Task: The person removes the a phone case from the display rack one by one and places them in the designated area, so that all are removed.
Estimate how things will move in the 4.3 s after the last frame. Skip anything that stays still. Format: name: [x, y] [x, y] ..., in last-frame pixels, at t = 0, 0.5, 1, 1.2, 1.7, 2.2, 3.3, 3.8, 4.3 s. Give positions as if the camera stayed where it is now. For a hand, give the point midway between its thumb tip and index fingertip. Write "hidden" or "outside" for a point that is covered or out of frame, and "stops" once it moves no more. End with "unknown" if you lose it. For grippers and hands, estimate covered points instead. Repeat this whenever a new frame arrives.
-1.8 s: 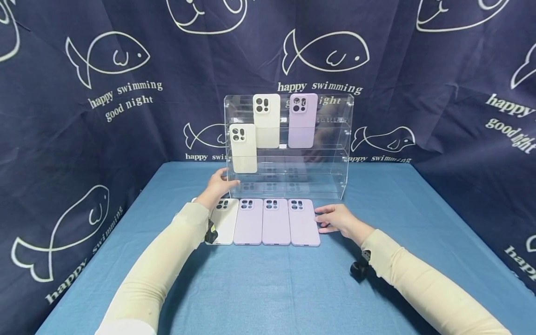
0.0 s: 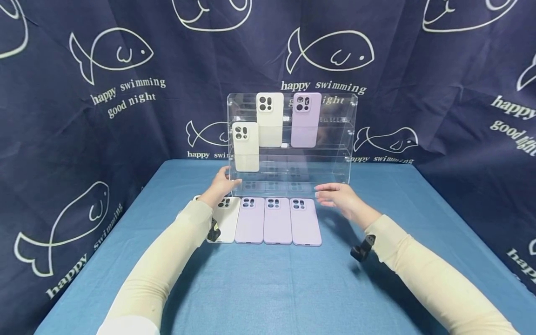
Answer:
right hand: [322, 191] [317, 180] [312, 171] [311, 168] [304, 156] [294, 140] [276, 132] [268, 139] [262, 142]

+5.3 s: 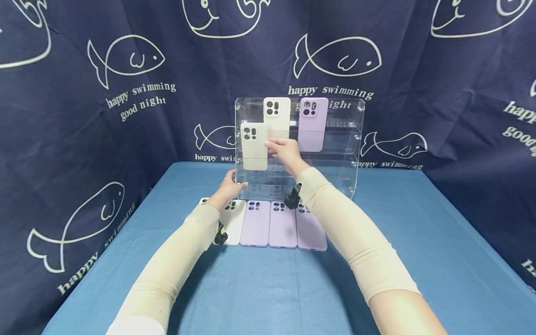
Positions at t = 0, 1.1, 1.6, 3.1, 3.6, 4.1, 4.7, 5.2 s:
white phone case: [255, 146] [267, 136] [277, 136] [300, 146] [308, 153] [313, 163] [320, 175] [324, 185]
right hand: [271, 140] [283, 132] [294, 131] [320, 139] [328, 147] [333, 157] [340, 168] [344, 177]

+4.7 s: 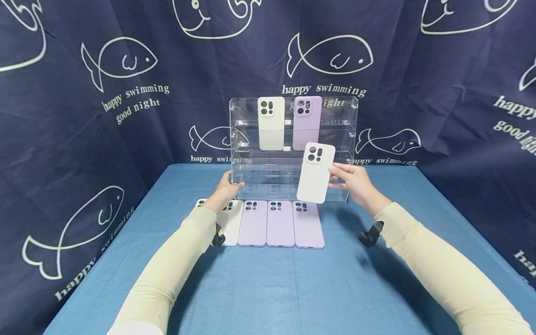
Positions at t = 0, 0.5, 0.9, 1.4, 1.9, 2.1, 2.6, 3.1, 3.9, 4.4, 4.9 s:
white phone case: [316, 173] [319, 183] [324, 194] [329, 207] [334, 214] [336, 217] [338, 222] [336, 224] [332, 225] stops
right hand: [335, 166] [339, 175] [342, 185] [346, 197] [349, 205] [350, 209] [353, 214] [350, 215] [347, 218] stops

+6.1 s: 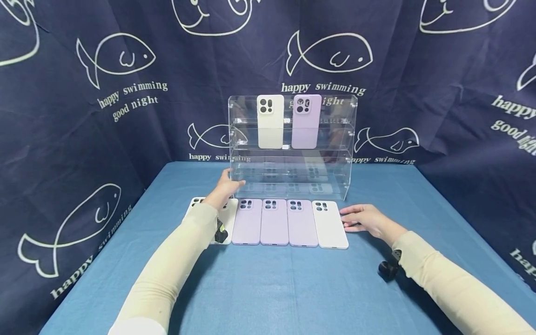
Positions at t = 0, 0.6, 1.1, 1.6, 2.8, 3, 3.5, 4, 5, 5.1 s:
right hand: [346, 216] [347, 202] [342, 193] [343, 184] [329, 151] [329, 148] [325, 133] [329, 123] [324, 113] [324, 113]

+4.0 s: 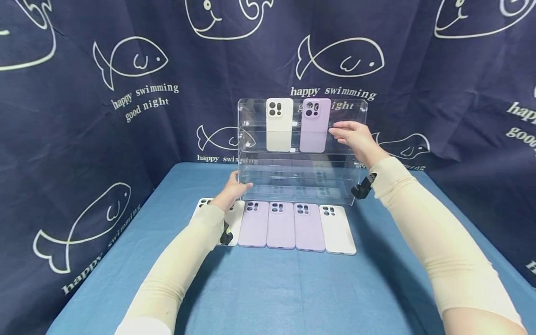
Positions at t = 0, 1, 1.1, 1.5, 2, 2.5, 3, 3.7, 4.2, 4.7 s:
purple phone case: [315, 126] [315, 125] [315, 125] [315, 125] [318, 122] [324, 113] [335, 97] [334, 110] [332, 127] [326, 144]
right hand: [338, 127] [333, 117] [333, 116] [331, 120] [334, 118] [340, 109] [351, 95] [351, 106] [350, 122] [343, 139]

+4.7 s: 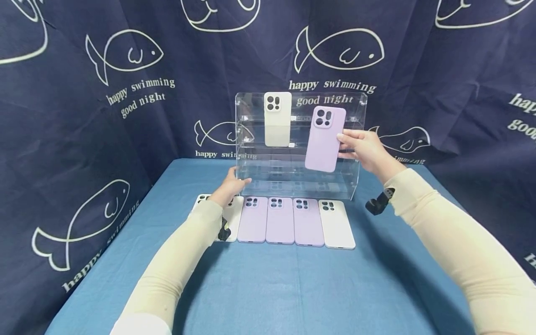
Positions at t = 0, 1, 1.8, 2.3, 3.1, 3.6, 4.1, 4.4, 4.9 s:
purple phone case: [325, 139] [343, 167] [354, 199] [360, 214] [356, 225] [357, 224] [367, 223] [365, 224] [363, 224]
right hand: [343, 134] [359, 161] [368, 192] [374, 206] [369, 222] [371, 221] [380, 219] stops

